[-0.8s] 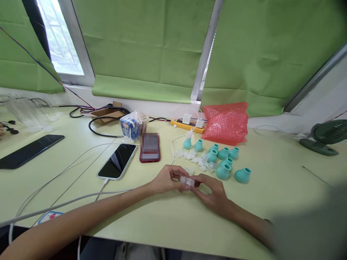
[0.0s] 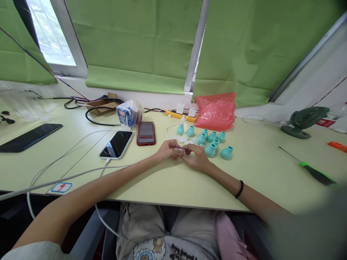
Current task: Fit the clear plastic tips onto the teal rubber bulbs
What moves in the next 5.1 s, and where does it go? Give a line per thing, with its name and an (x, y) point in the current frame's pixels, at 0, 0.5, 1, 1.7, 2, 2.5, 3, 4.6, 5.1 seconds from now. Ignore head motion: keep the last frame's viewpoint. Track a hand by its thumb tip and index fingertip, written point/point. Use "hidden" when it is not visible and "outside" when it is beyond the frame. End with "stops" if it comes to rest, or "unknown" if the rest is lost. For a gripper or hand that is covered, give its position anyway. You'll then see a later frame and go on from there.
clear plastic tip: (179, 152) (182, 150) (183, 145) (183, 145) (182, 147) (183, 146) (182, 147) (178, 141) (180, 143)
left hand: (184, 154)/(179, 151) (189, 148)/(186, 147) (189, 146)/(186, 146) (188, 146)/(186, 145) (185, 140)/(184, 143) (181, 137)/(183, 141) (178, 142)/(182, 140) (178, 136)/(178, 135) (181, 139)/(181, 140)
right hand: (182, 155)/(181, 151) (184, 152)/(186, 153) (184, 150)/(185, 151) (183, 151)/(186, 153) (183, 150)/(187, 154) (182, 151)/(182, 144) (181, 153)/(180, 145) (190, 147)/(183, 144) (187, 149)/(184, 143)

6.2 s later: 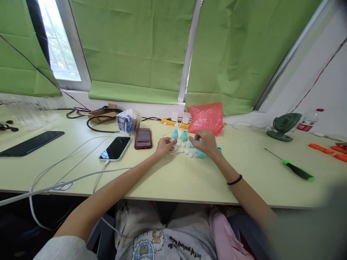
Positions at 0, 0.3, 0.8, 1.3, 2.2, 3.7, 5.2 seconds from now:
teal rubber bulb: (202, 154) (201, 153) (180, 154) (181, 146) (182, 151) (187, 144) (187, 148)
left hand: (175, 141)/(176, 141) (174, 139)/(175, 141) (176, 135)/(174, 141) (176, 134)/(176, 137) (176, 143)/(175, 142) (179, 151)/(180, 145) (178, 141)/(177, 143)
right hand: (190, 138)/(194, 140) (198, 146)/(205, 145) (180, 148)/(182, 147) (177, 149)/(177, 145) (179, 153)/(178, 150) (181, 146)/(182, 144) (183, 149)/(183, 145)

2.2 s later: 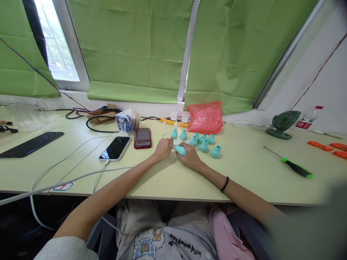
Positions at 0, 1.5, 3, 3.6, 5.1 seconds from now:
teal rubber bulb: (181, 150) (186, 144) (186, 147) (185, 147) (190, 151)
clear plastic tip: (174, 147) (179, 139) (179, 143) (177, 143) (179, 146)
left hand: (175, 142)/(174, 141) (179, 151)/(180, 144) (177, 140)/(176, 142) (173, 141)/(175, 143) (177, 143)/(177, 145)
right hand: (178, 152)/(177, 149) (180, 145)/(181, 143) (182, 148)/(182, 144) (179, 148)/(178, 144) (182, 147)/(179, 149)

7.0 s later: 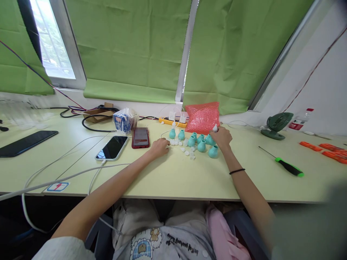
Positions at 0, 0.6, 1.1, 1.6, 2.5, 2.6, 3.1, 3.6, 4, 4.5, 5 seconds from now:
clear plastic tip: hidden hidden hidden hidden (192, 156) (192, 156) (192, 156) (191, 154) (187, 150) (178, 147) (177, 147)
small white plastic insert: hidden hidden hidden hidden hidden hidden hidden (167, 144) (173, 143) (174, 145) (175, 145)
left hand: (169, 148)/(168, 145) (171, 148)/(174, 146) (176, 152)/(179, 149) (175, 152)/(178, 149) (176, 151)/(177, 152) (176, 151)/(178, 152) (172, 150)/(175, 150) (172, 143)/(171, 144) (172, 145)/(174, 143) (175, 146)/(176, 143) (175, 147)/(175, 144)
right hand: (212, 132)/(215, 132) (209, 132)/(211, 132) (210, 130)/(213, 131) (214, 127)/(216, 125) (211, 127)/(214, 126) (211, 126)/(214, 124) (192, 151)/(190, 147) (194, 158)/(191, 154) (189, 153)/(190, 152) (177, 152)/(176, 147) (175, 151)/(176, 147)

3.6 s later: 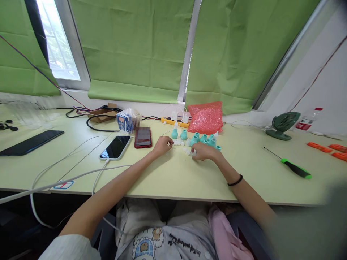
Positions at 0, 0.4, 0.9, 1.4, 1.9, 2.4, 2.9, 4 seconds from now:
clear plastic tip: (194, 154) (189, 150) (180, 147) stops
small white plastic insert: (169, 144) (175, 143) stops
right hand: (197, 159)/(193, 154) (191, 153)/(193, 152) (179, 152)/(178, 147) stops

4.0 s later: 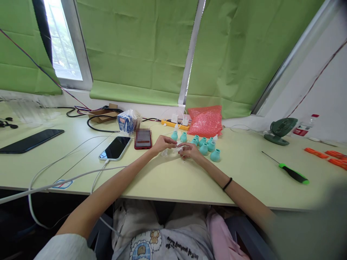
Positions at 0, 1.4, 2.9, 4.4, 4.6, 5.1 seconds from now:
left hand: (177, 146)/(177, 144) (175, 147)/(177, 148) (173, 153)/(172, 151) (177, 145)/(177, 145) stops

